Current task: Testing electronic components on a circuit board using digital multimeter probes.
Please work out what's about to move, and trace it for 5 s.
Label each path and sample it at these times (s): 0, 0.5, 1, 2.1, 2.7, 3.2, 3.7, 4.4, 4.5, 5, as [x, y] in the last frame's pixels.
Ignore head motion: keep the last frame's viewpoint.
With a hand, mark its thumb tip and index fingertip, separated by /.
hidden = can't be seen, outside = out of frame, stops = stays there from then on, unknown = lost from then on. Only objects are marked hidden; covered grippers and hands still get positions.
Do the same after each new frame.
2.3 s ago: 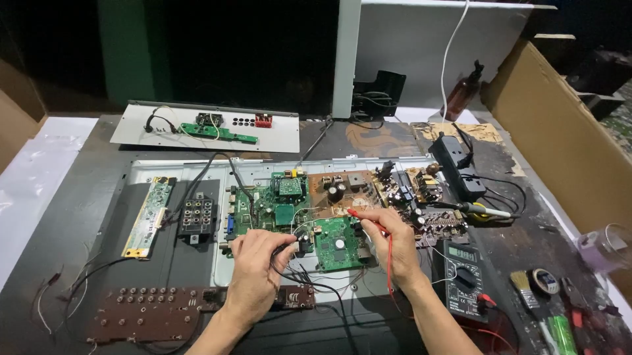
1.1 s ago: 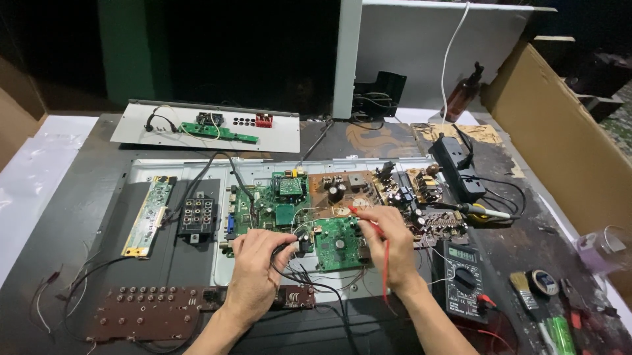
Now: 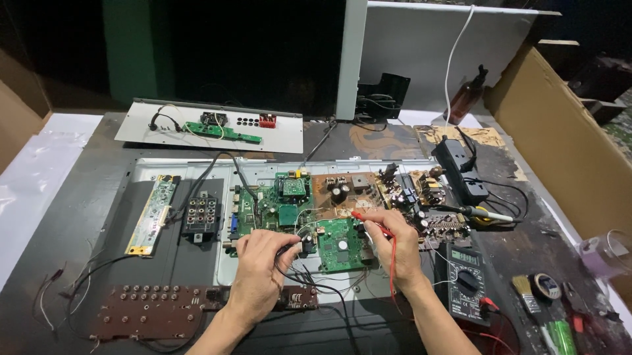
black multimeter probe: [288, 247] [289, 246] [288, 246] [288, 246] [288, 246] [330, 221] stops
left hand: [299, 251]/[298, 242] [299, 251]/[298, 241] [299, 251]/[298, 242] [299, 250]/[299, 242] [300, 252]/[299, 242] [341, 224]/[340, 217] [342, 221]/[337, 213] stops

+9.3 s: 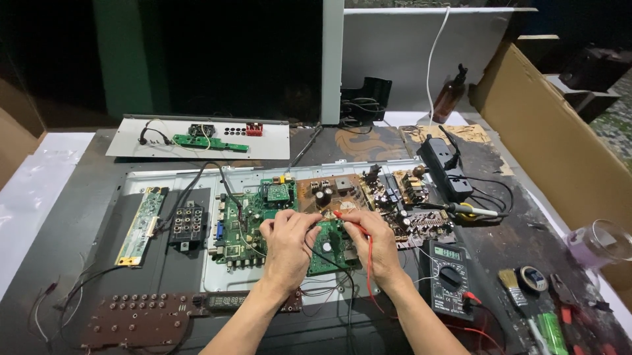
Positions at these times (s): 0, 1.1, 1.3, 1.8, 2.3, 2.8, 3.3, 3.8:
red multimeter probe: [350, 221] [355, 224] [355, 224] [354, 225] [352, 241] stops
black multimeter probe: [313, 224] [309, 245] [300, 256] [304, 258] stops
left hand: [321, 225]/[319, 218] [315, 248]/[317, 241] [306, 260]/[307, 251] [309, 261]/[310, 253] stops
right hand: [344, 223]/[340, 216] [349, 226]/[345, 218] [349, 228]/[345, 220] [350, 228]/[346, 220] [347, 236]/[347, 244] stops

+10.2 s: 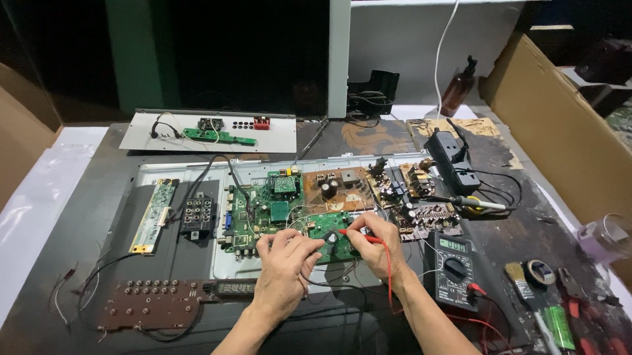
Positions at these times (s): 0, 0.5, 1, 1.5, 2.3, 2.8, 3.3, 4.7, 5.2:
red multimeter probe: [359, 236] [359, 236] [359, 236] [359, 236] [359, 236] [364, 217] [355, 214] stops
right hand: [350, 231]/[352, 238] [350, 230]/[354, 238] [350, 231]/[352, 236] [350, 231]/[352, 238] [350, 231]/[353, 238] [355, 217]/[354, 213] [353, 215]/[344, 208] stops

